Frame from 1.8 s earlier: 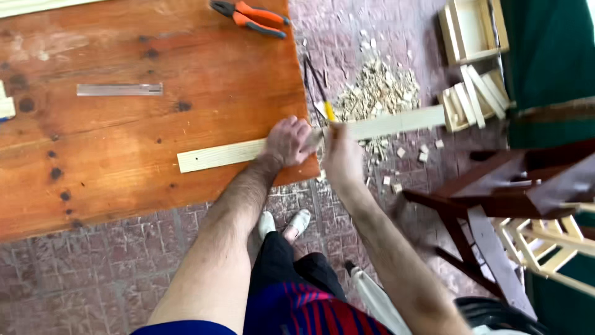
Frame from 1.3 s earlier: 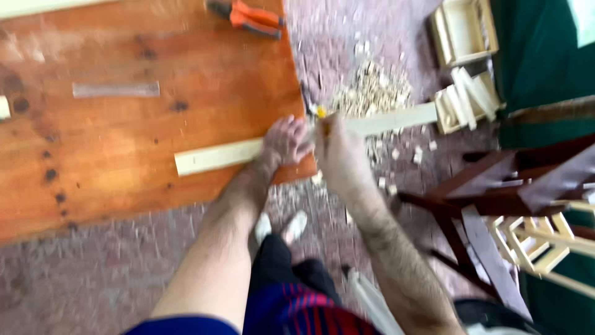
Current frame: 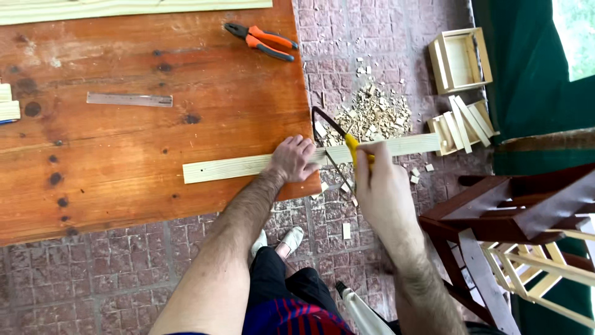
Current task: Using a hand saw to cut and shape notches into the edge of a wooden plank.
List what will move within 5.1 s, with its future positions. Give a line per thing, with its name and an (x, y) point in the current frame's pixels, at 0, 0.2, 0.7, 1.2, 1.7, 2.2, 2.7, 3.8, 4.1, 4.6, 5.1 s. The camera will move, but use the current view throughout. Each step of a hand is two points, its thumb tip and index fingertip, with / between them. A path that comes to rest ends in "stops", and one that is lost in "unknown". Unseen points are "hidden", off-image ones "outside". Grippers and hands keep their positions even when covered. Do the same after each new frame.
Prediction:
yellow-handled hacksaw: (350, 140) (331, 111) (335, 126) (337, 152) (337, 134) (337, 127) (346, 145) (331, 120) (342, 135) (329, 118) (340, 137)
narrow wooden plank with a small hole: (314, 157) (315, 153) (314, 158) (318, 180) (315, 160) stops
left hand: (316, 168)/(310, 151) (319, 166)/(310, 152) (318, 168)/(311, 150) (322, 176)/(316, 165) (320, 169)/(312, 153) stops
right hand: (345, 156)/(348, 153) (329, 135)/(332, 131) (337, 145)/(341, 141) (337, 162)/(339, 161) (335, 153)/(341, 144) (341, 143)/(342, 137) (339, 154)/(339, 148) (334, 140)/(334, 135) (344, 153)/(344, 144) (331, 140)/(330, 130) (343, 154)/(343, 145)

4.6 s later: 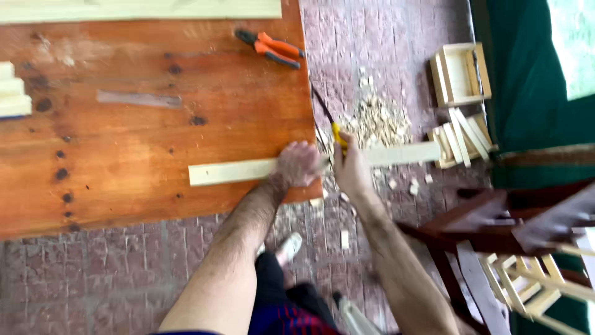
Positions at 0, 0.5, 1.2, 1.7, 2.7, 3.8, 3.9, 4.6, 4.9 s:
yellow-handled hacksaw: (335, 128) (345, 147) (339, 134) (355, 155) (344, 142) (344, 137) (354, 153) (344, 138) (352, 153)
right hand: (337, 149)/(335, 140) (348, 163)/(347, 154) (341, 162)/(342, 149) (355, 174)/(353, 162) (347, 161)/(348, 150) (346, 170)/(350, 154) (353, 173)/(354, 158) (346, 160)/(347, 150) (350, 173)/(350, 159)

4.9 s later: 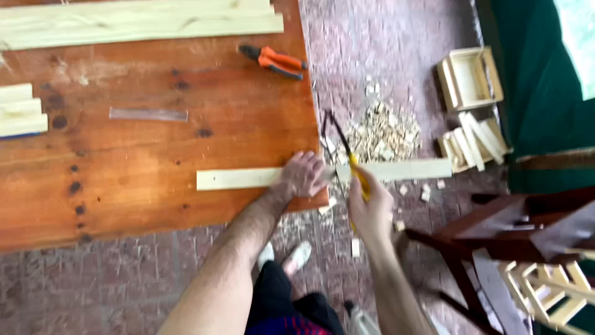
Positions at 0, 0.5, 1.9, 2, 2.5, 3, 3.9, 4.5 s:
yellow-handled hacksaw: (352, 159) (353, 148) (340, 142) (339, 141) (354, 163) (353, 161) (361, 175) (346, 156)
right hand: (351, 180)/(350, 166) (355, 155)/(352, 150) (338, 153)/(340, 154) (337, 148)/(342, 153) (356, 173)/(355, 172) (364, 177)/(361, 174) (378, 192)/(367, 182) (359, 175)/(350, 169)

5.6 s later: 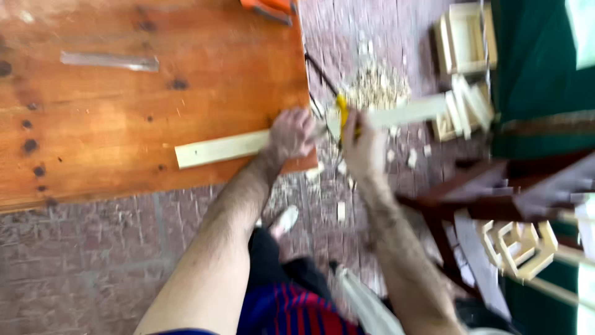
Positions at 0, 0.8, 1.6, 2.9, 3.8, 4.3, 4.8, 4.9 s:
yellow-handled hacksaw: (340, 100) (354, 128) (358, 117) (339, 109) (360, 126) (352, 118) (347, 108) (357, 120)
narrow wooden plank with a small hole: (314, 131) (317, 138) stops
right hand: (349, 124)/(343, 119) (357, 145)/(353, 136) (361, 132)/(355, 125) (339, 129)/(336, 114) (361, 146)/(357, 130) (354, 139)/(350, 125) (350, 134)/(349, 118) (359, 142)/(354, 128)

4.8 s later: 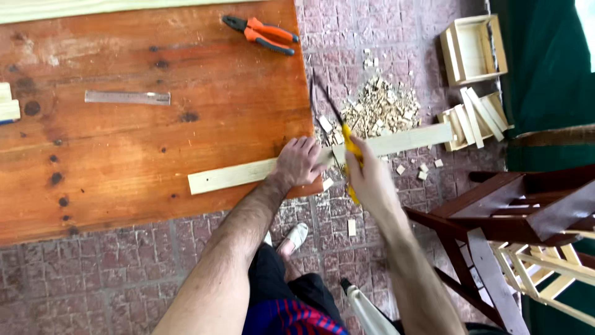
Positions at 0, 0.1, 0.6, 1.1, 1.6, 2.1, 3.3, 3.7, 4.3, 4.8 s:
yellow-handled hacksaw: (346, 131) (356, 143) (350, 143) (346, 136) (350, 156) (378, 127) (511, 200) (522, 215) (496, 208) (445, 205)
left hand: (323, 167)/(316, 146) (324, 167)/(316, 146) (324, 169)/(315, 150) (323, 165)/(317, 147) (328, 176)/(321, 159) (323, 174)/(319, 155) (309, 153)/(310, 149) (315, 161)/(309, 155) (313, 168)/(307, 160) (307, 171)/(298, 154)
right hand: (349, 157)/(348, 140) (358, 165)/(352, 151) (360, 168)/(352, 157) (348, 155)/(343, 144) (352, 176)/(349, 161) (406, 154)/(409, 134) (498, 242)/(484, 268) (507, 259)/(493, 284) (487, 253)/(475, 280) (445, 246)/(436, 270)

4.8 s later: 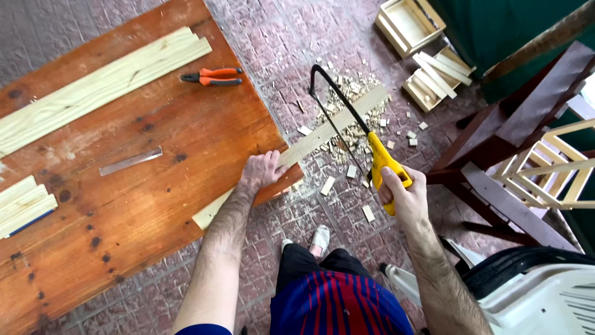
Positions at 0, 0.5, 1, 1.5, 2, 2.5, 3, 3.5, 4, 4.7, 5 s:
yellow-handled hacksaw: (370, 136) (349, 141) (317, 155) (321, 161) (326, 170) (321, 174) (291, 139) (280, 116) (318, 98) (321, 137) (315, 148)
left hand: (287, 167)/(275, 157) (289, 167)/(279, 151) (293, 170)/(291, 150) (291, 172)/(297, 146) (291, 172)/(294, 147) (288, 172)/(296, 146) (290, 172)/(295, 148) (292, 172)/(291, 147) (292, 171)/(286, 152) (287, 163)/(284, 159) (294, 170)/(279, 158)
right hand: (384, 165)/(386, 186) (361, 172)/(364, 196) (333, 180)/(336, 193) (338, 191)/(340, 204) (342, 200)/(343, 212) (339, 204)/(342, 215) (302, 159)/(309, 171) (287, 119)/(290, 136) (332, 123)/(332, 149) (336, 165)/(334, 186) (329, 174)/(327, 192)

